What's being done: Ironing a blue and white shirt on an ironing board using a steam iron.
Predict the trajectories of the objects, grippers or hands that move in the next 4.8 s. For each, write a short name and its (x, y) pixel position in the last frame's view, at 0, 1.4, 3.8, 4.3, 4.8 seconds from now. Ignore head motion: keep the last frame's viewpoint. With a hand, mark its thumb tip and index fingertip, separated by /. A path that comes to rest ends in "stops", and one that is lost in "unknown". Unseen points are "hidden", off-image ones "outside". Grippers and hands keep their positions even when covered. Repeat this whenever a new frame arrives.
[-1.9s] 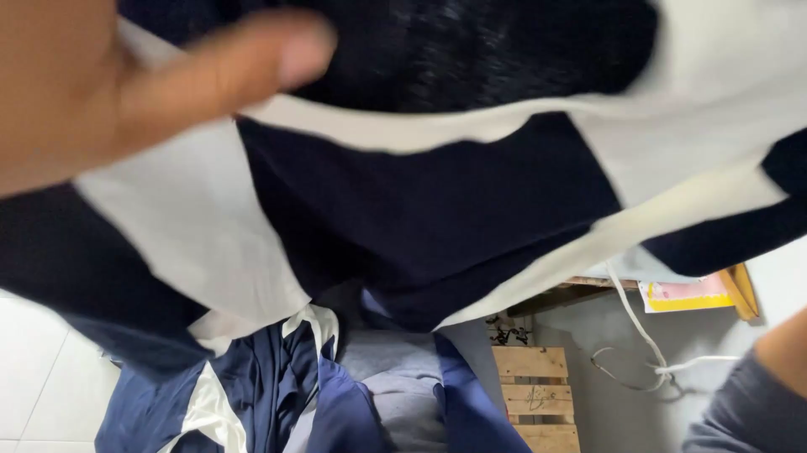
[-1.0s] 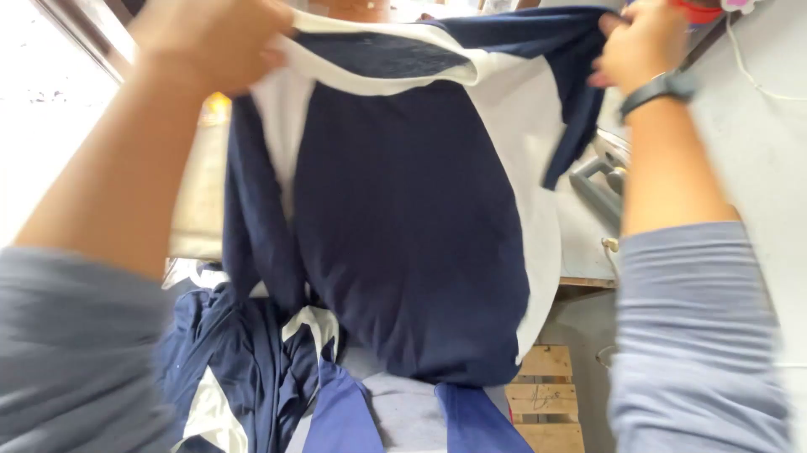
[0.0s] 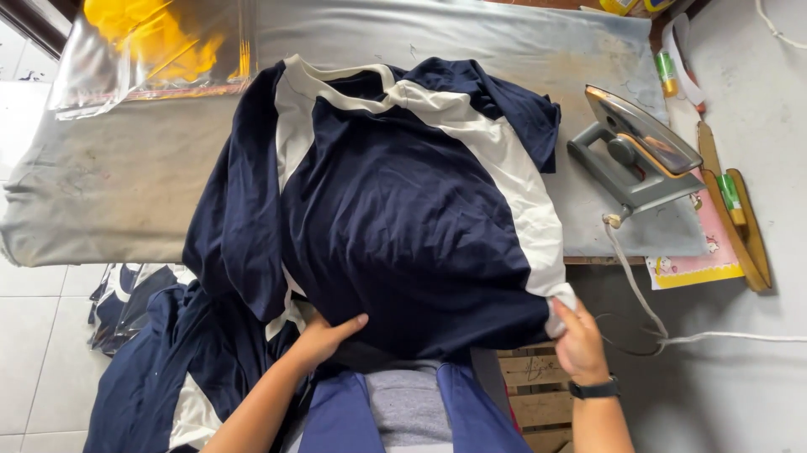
navy and white T-shirt: (397, 220) (404, 193) hidden hidden (400, 256)
left hand: (362, 316)/(350, 297) (290, 254)/(310, 265) unknown
right hand: (556, 303)/(551, 287) (559, 205)/(562, 190) unknown

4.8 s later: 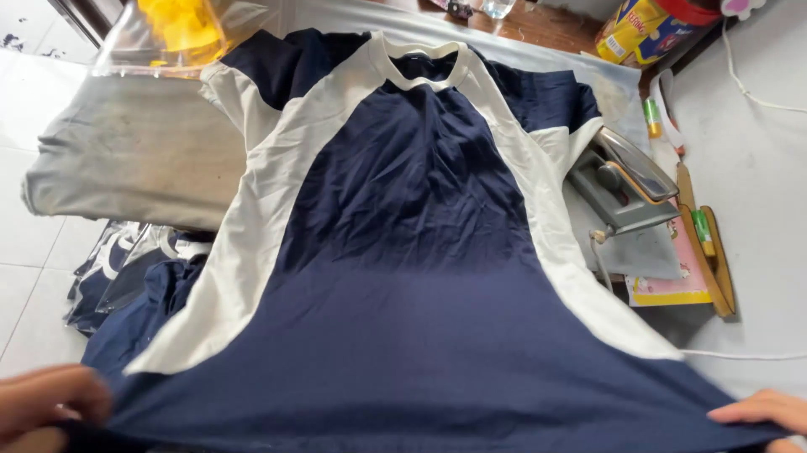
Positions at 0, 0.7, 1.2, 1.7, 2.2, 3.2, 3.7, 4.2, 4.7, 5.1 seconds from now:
navy and white T-shirt: (406, 239) (407, 222) (411, 215) (340, 248) (315, 291) (349, 265) (348, 263) (348, 255) (348, 261) (343, 264)
left hand: (80, 438)/(120, 435) (263, 306)/(260, 285) (248, 237)/(240, 246) unknown
right hand: (739, 434)/(700, 424) (543, 378)/(540, 356) (561, 272)/(551, 275) (541, 296)/(535, 304) (485, 365)/(494, 354) (540, 180)/(549, 189) (536, 155)/(539, 162) (577, 140)/(582, 137) (527, 158)/(535, 135) (517, 165)/(528, 135)

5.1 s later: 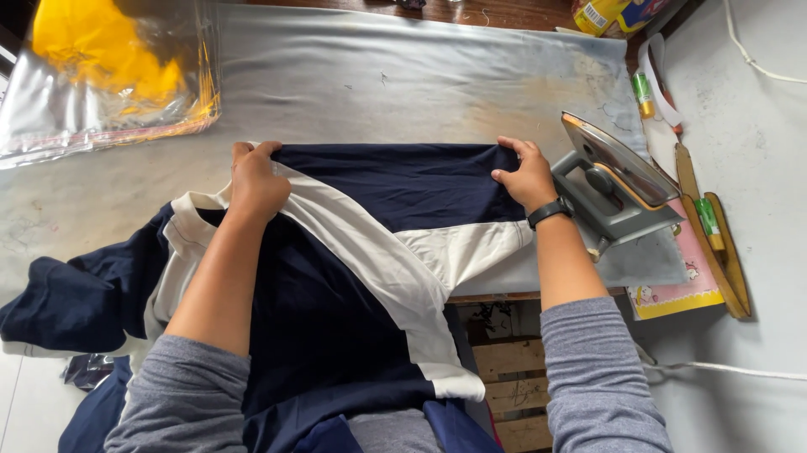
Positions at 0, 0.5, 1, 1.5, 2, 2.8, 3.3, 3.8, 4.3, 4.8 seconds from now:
navy and white T-shirt: (315, 315) (334, 313) (292, 282) (284, 276) (289, 277) (352, 323) (315, 308) (313, 311) stops
gray electric iron: (612, 182) (612, 182) (612, 182) (612, 182) (612, 182) (612, 182) (622, 166) (484, 197) (454, 254) (477, 213)
left hand: (275, 184)/(278, 151) (417, 184)/(432, 162) (456, 183)/(470, 158) (476, 157)/(479, 141) (489, 152)/(485, 146) (461, 174)/(449, 136) (278, 193)/(266, 172) (297, 191)/(263, 165) (282, 182)/(270, 183) (269, 174)/(262, 182)
right hand: (494, 172)/(502, 137) (487, 221)/(500, 194) (481, 232)/(481, 223) (513, 245)/(516, 232) (505, 246)/(519, 233) (541, 206)/(562, 186) (584, 168)/(613, 157) (457, 167)/(504, 155) (427, 232)/(476, 221) (454, 178)/(499, 177)

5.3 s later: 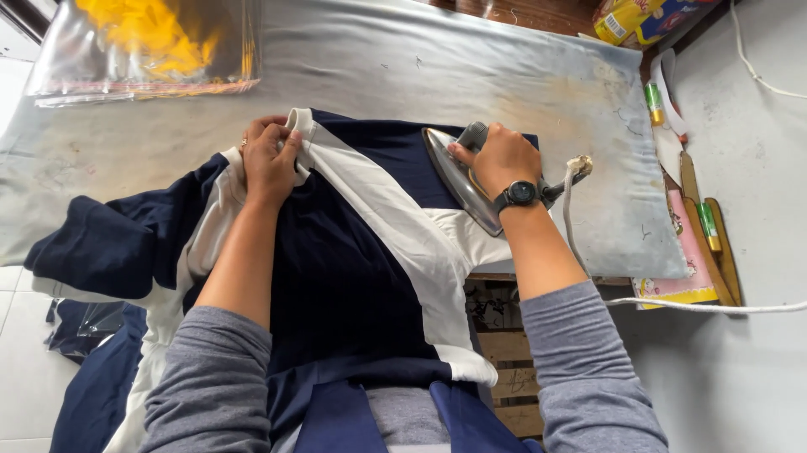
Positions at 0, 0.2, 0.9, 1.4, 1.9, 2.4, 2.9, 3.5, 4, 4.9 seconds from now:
gray electric iron: (477, 179) (446, 209) (413, 157) (381, 142) (401, 149) (529, 170) (492, 176) (481, 197) (442, 181) (549, 192)
left hand: (298, 131)/(293, 140) (296, 131)/(293, 141) (314, 143)/(298, 112) (321, 149)/(302, 114) (319, 150)/(300, 116) (319, 149)/(301, 117) (318, 152)/(299, 118) stops
right hand: (447, 152)/(486, 151) (420, 186)/(460, 177) (380, 148)/(419, 132) (347, 128)/(389, 114) (366, 131)/(411, 125) (509, 134)/(551, 148) (470, 143)/(509, 145) (451, 165)/(491, 163) (408, 158)/(443, 152) (524, 157)/(565, 165)

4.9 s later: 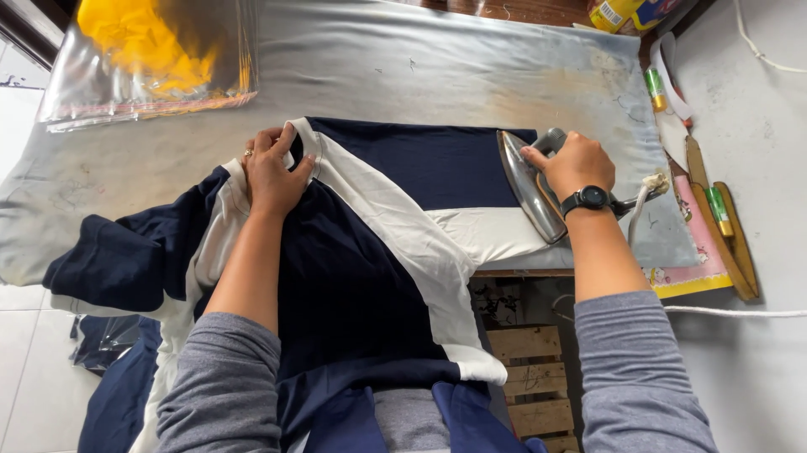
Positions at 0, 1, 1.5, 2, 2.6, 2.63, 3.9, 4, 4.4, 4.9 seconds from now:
gray electric iron: (545, 184) (460, 150) (543, 170) (370, 153) (540, 163) (550, 166) (538, 195) (533, 195) (421, 183) (501, 147)
right hand: (520, 151)/(562, 157) (435, 133)/(474, 121) (524, 138)/(569, 148) (347, 141)/(384, 134) (533, 130)/(574, 132) (544, 132)/(587, 135) (525, 167)/(570, 172) (519, 170)/(566, 175) (405, 179)/(445, 167) (497, 119)/(540, 114)

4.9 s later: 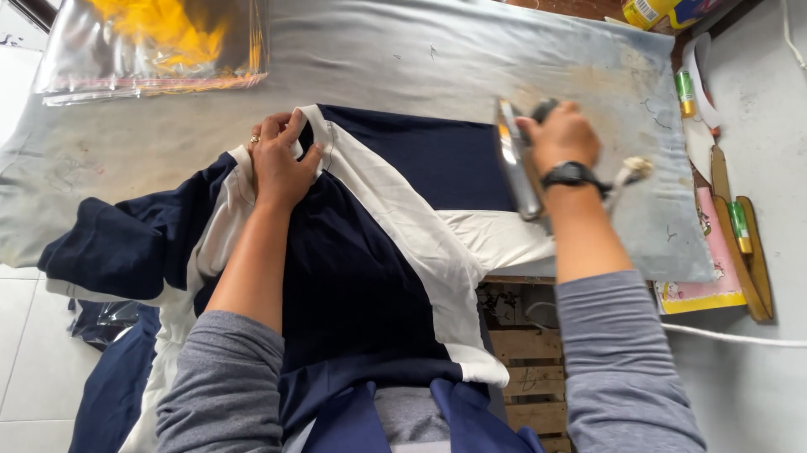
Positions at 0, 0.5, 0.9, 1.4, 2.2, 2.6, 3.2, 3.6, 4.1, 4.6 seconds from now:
navy and white T-shirt: (347, 277) (350, 286) (330, 291) (333, 327) (426, 316) (395, 310) (398, 307) (397, 302) (413, 301) (400, 305)
gray electric iron: (532, 159) (657, 189) (659, 196) stops
left hand: (319, 149)/(302, 112) (316, 150)/(311, 117) (211, 202)/(157, 162) (104, 188)/(101, 193) (387, 124)/(385, 99) (278, 143)/(271, 148) (270, 146)/(260, 137) (318, 111)/(296, 94) (331, 101)/(343, 78) (334, 109)/(321, 59)
right hand: (522, 120)/(567, 117) (570, 132)/(626, 99) (458, 130)/(469, 122) (633, 185)/(639, 195) (691, 444)/outside (556, 358)/(561, 349) (538, 255)/(552, 244) (543, 223)/(548, 215) (555, 231)/(566, 223) (533, 242)/(521, 222)

